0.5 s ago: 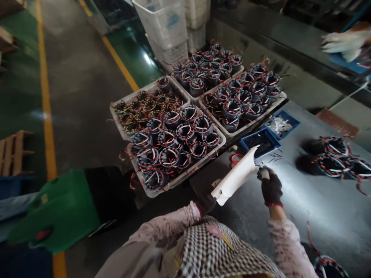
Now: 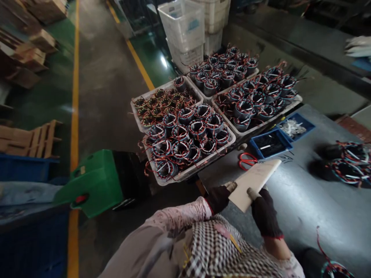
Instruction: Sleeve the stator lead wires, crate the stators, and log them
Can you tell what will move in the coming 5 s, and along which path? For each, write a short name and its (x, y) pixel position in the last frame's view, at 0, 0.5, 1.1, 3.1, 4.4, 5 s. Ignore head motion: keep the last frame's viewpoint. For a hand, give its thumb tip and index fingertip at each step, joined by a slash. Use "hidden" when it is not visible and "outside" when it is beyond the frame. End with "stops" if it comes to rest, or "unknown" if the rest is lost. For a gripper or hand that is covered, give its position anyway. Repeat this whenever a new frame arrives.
paper logbook with brown cover: hidden (255, 200) (265, 201) stops
white pen: (265, 147) (265, 147) (265, 147) (269, 216) (258, 212) (258, 211)

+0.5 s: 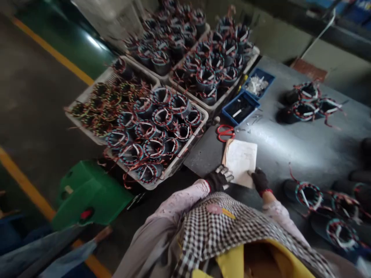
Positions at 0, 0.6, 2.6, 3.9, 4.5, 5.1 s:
paper logbook with brown cover: (240, 161) (248, 158) stops
white pen: (237, 113) (237, 113) (253, 169) (244, 169) stops
left hand: (228, 184)/(231, 180) (227, 182)/(231, 178) (231, 179)/(234, 172) (231, 177)/(235, 170) stops
right hand: (247, 169)/(249, 167) (256, 157)/(256, 154) (245, 163)/(242, 164) (237, 163)/(235, 162) stops

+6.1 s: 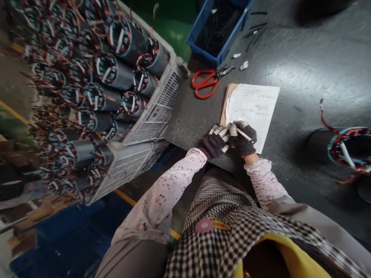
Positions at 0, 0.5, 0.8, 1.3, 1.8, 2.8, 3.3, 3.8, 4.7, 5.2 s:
white pen: (243, 134) (243, 133) (245, 133) (244, 133) (245, 134) (244, 135) (245, 135) (246, 136) (249, 138) (256, 141)

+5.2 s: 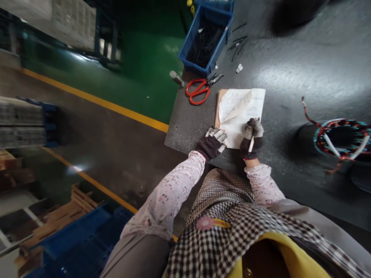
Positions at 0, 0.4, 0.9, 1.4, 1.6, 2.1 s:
white pen: (250, 139) (256, 142) (255, 146) (259, 146) stops

